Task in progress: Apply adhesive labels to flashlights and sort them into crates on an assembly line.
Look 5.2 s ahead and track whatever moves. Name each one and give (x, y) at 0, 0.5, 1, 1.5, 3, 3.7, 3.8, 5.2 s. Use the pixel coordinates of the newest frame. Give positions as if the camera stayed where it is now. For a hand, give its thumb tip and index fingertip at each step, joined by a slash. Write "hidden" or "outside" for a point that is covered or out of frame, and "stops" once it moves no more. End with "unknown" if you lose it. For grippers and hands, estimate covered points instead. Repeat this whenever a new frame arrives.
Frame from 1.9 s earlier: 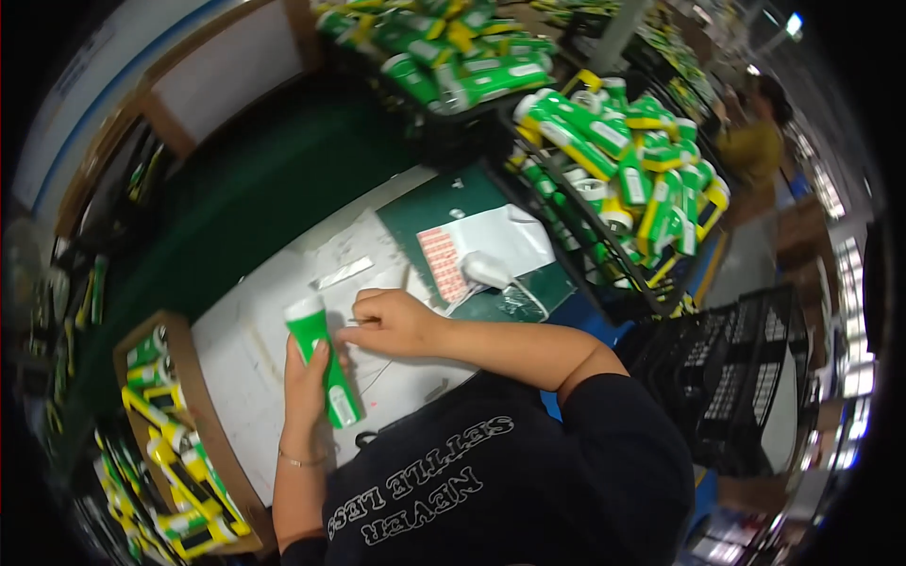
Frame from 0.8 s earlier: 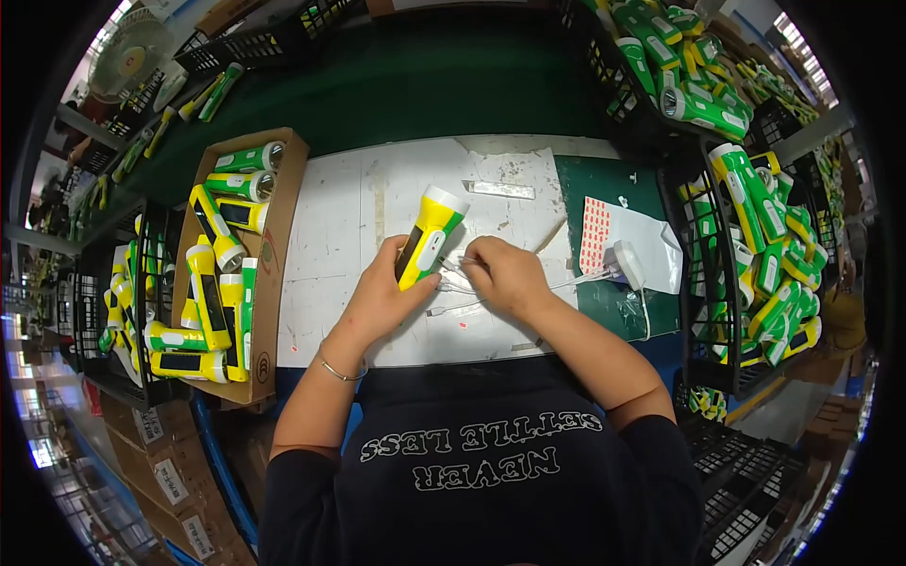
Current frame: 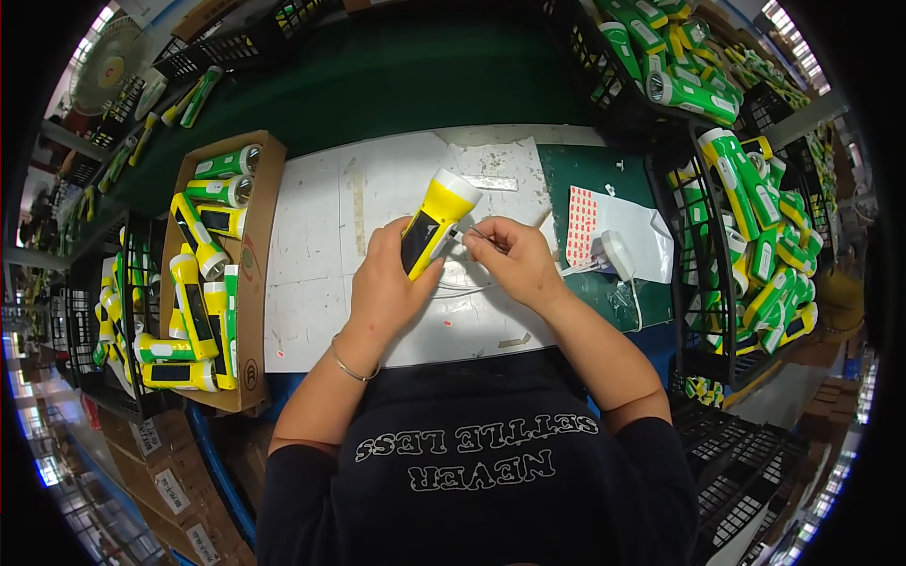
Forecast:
green and yellow flashlight: (436, 225) (395, 195) (797, 178) hidden hidden hidden hidden hidden
green and yellow flashlight: (198, 235) (198, 235) (190, 224) (184, 217) (437, 236) (425, 241) (413, 236) (404, 236)
white multi-head charging cable: (474, 283) (492, 286) (492, 286) (492, 286) (487, 277) (496, 288) (496, 288) (449, 287)
left hand: (438, 267)/(412, 222) (417, 220)/(403, 195) (220, 203)/(194, 174) (213, 216)/(195, 205) (422, 197)/(453, 216) (407, 194)/(438, 198) (388, 188)/(418, 192) (417, 281)/(391, 240)
right hand: (466, 245)/(469, 245) (458, 279)/(475, 231) (800, 178)/(785, 203) (769, 109)/(765, 98) (498, 281)/(503, 258) (463, 348)/(473, 336) (458, 379)/(474, 367) (439, 268)/(443, 251)

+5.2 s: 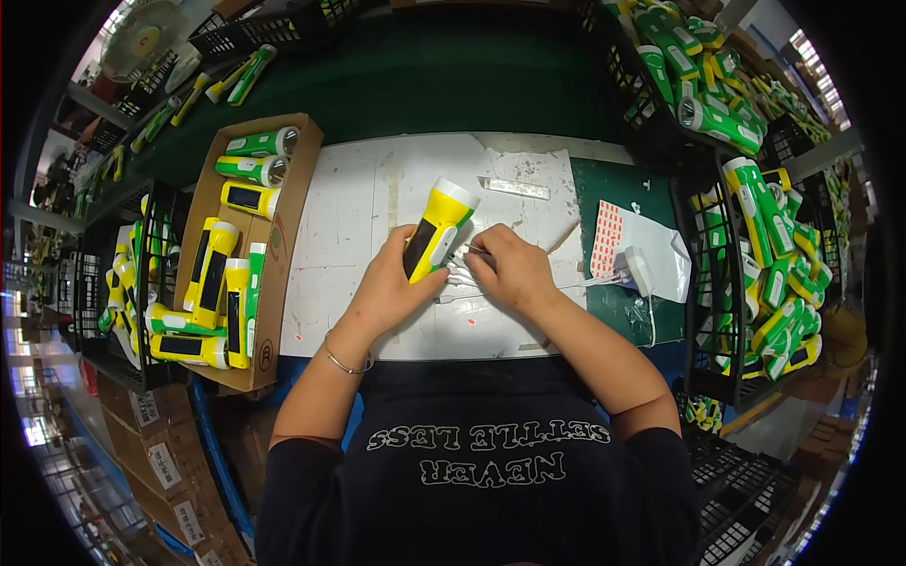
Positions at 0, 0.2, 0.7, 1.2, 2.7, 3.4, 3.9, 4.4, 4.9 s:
green and yellow flashlight: (437, 232) (439, 228) (461, 228) (478, 230) hidden hidden hidden hidden hidden
green and yellow flashlight: (214, 273) (214, 273) (214, 273) (214, 273) (188, 202) (462, 202) (465, 231) (473, 244) (467, 252)
white multi-head charging cable: (473, 287) (470, 288) (493, 288) (501, 287) (514, 296) (514, 296) (520, 290) (506, 292) (506, 292)
left hand: (444, 278)/(421, 236) (443, 271)/(415, 229) (462, 270)/(439, 227) (466, 262)/(448, 223) (205, 198)/(176, 179) (444, 176)/(465, 180) (460, 195)/(481, 206) (454, 203)/(480, 214) (484, 235)/(479, 225)
right hand: (465, 268)/(471, 252) (460, 264)/(463, 249) (484, 249)/(495, 241) (493, 258)/(502, 248) (719, 130)/(727, 100) (474, 288)/(507, 245) (525, 276)/(528, 270) (492, 321)/(503, 320) (500, 266)/(533, 274)

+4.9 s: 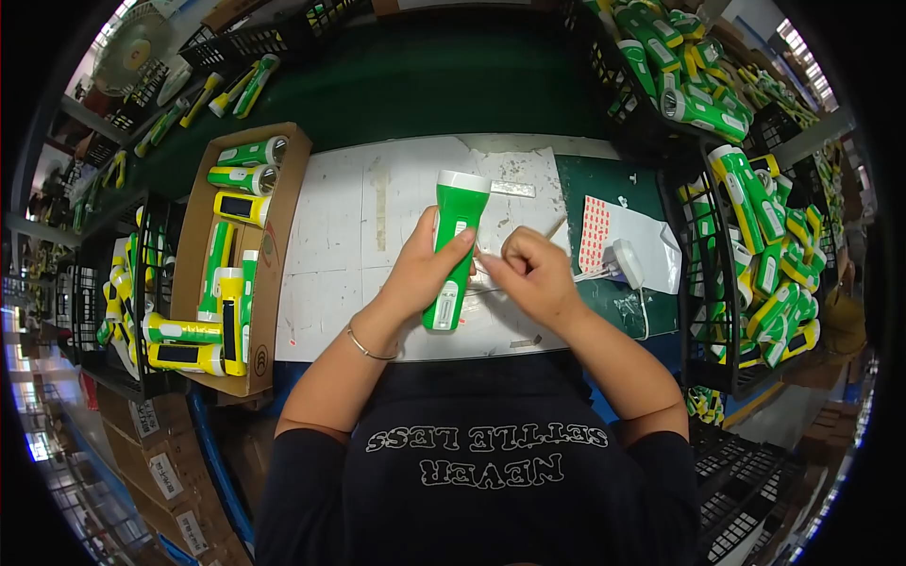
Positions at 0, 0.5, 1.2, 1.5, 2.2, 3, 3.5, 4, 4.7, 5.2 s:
green and yellow flashlight: (453, 252) (464, 249) (435, 238) (443, 237) (455, 228) (673, 118) (809, 221) hidden hidden hidden
green and yellow flashlight: (217, 266) (217, 266) (217, 266) (217, 266) (217, 266) (217, 266) (219, 252) (221, 245) (428, 282) (450, 224)
white multi-head charging cable: (488, 289) (488, 289) (469, 285) (482, 282) (489, 287) (501, 292) stops
left hand: (468, 233)/(463, 224) (405, 288)/(407, 250) (446, 272)/(425, 226) (456, 270)/(434, 226) (461, 264)/(438, 212) (335, 195)/(322, 143) (208, 242)/(182, 236) (222, 252)/(203, 247) (418, 221)/(453, 235) (433, 188)/(458, 196)
right hand: (485, 263)/(519, 270) (521, 273)/(510, 201) (465, 256)/(469, 248) (480, 251)/(483, 250) (485, 241)/(485, 249) (659, 189)/(653, 191) (825, 239)/(823, 262) (808, 296)/(809, 315) (488, 205)/(476, 173) (467, 307)/(484, 266)

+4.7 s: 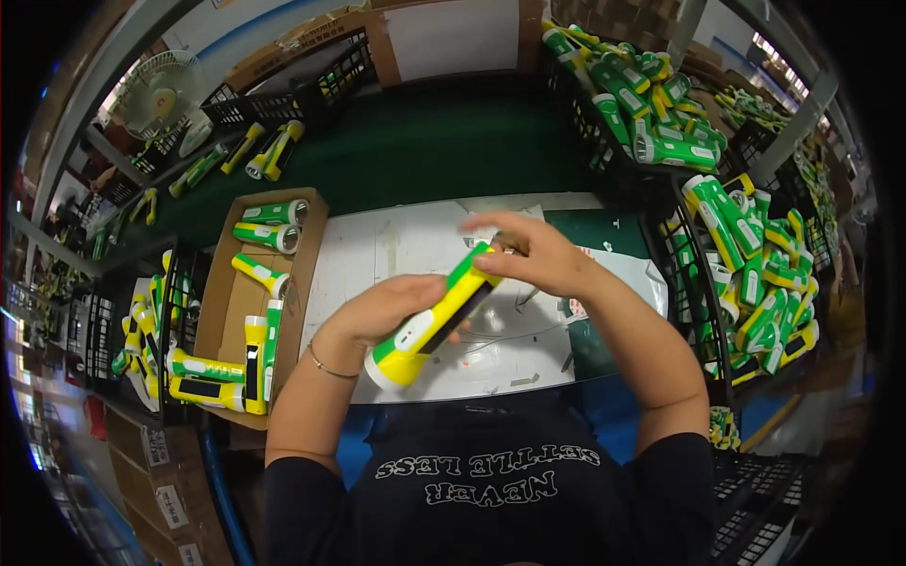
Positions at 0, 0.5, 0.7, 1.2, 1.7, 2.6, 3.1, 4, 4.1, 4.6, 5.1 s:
green and yellow flashlight: (435, 317) (453, 278) (447, 284) (456, 292) (453, 299) (470, 318) (456, 312) (461, 282) (462, 282) (447, 278) (707, 221)
white multi-head charging cable: (503, 334) (503, 334) (503, 334) (494, 318) (491, 330) (491, 330) (491, 330) (488, 337) (488, 338) (482, 348) (508, 343)
left hand: (427, 273)/(457, 286) (439, 248)/(461, 254) (436, 252)/(460, 261) (452, 262)/(466, 270) (431, 259)/(465, 272) (438, 349)/(438, 319) (446, 351)/(436, 315) (458, 317)/(439, 270) (459, 315)/(441, 270) (443, 304)/(423, 266) (321, 264)/(322, 225)
right hand: (482, 258)/(473, 232) (471, 348)/(484, 311) (485, 341)/(497, 309) (500, 323)/(505, 318) (477, 379)/(491, 374) (506, 338)/(499, 279) (480, 332)/(477, 287) (478, 306)/(482, 314) (479, 306)/(483, 314) (479, 324)/(484, 326) (709, 269)/(691, 256)

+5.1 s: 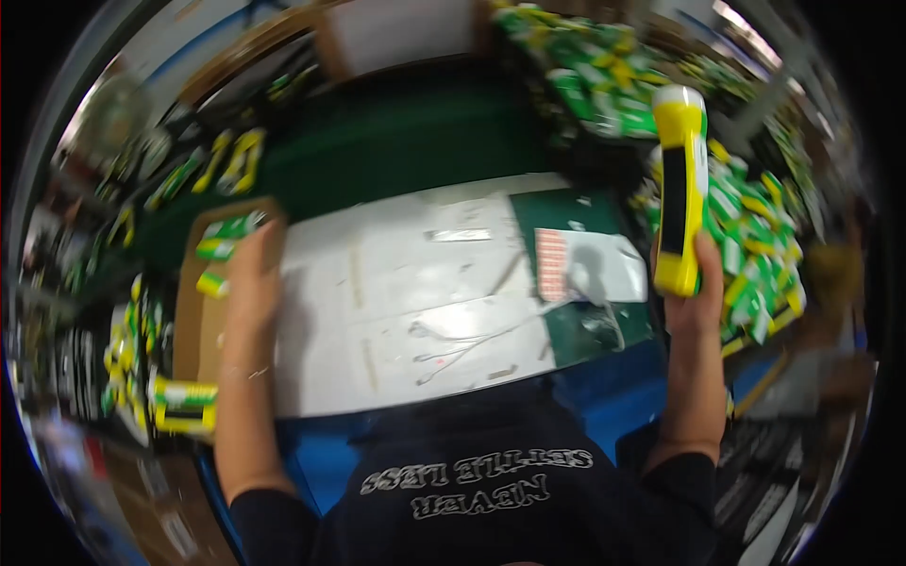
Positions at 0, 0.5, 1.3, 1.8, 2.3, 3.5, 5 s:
green and yellow flashlight: (679, 191) (786, 268) hidden hidden hidden hidden hidden
green and yellow flashlight: (215, 284) (203, 250) (431, 304) (419, 300) (413, 307) (426, 308) (419, 285)
white multi-head charging cable: (481, 337) (481, 337) (481, 337) (481, 337) (481, 337) (481, 337) (460, 342)
left hand: (279, 277)/(275, 237) (203, 264)/(184, 241) (424, 266)/(446, 271) (423, 266)/(439, 273) (407, 259)/(445, 270) (396, 352)/(400, 314) (431, 318)/(408, 276)
right hand: (686, 242)/(665, 229) (790, 263)/(790, 284) (482, 311)/(476, 283) (470, 321)/(475, 312) (449, 332)/(460, 327) (487, 319)/(475, 259) (449, 308)/(460, 314)

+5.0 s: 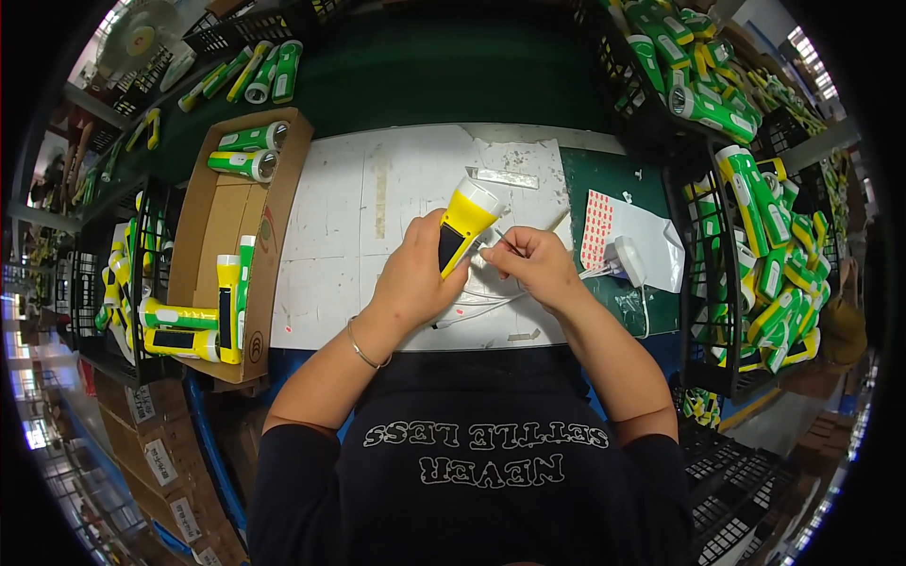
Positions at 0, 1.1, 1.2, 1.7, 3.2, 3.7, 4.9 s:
green and yellow flashlight: (464, 226) (454, 204) (586, 200) (767, 299) (768, 317) stops
green and yellow flashlight: (228, 307) (228, 307) (228, 307) (228, 307) (451, 219) (456, 236) (457, 241)
white multi-head charging cable: (493, 297) (568, 313) stops
left hand: (462, 263)/(446, 213) (469, 231)/(466, 189) (443, 230)/(438, 158) (237, 253)/(224, 230) (427, 178)/(461, 181) (450, 196)/(469, 202) (466, 211)/(471, 203)
right hand: (484, 257)/(494, 266) (480, 300)/(501, 256) (594, 293)/(620, 259) (753, 345)/(766, 357) (455, 294)/(456, 291) (494, 281)/(500, 283) (470, 268)/(508, 276)

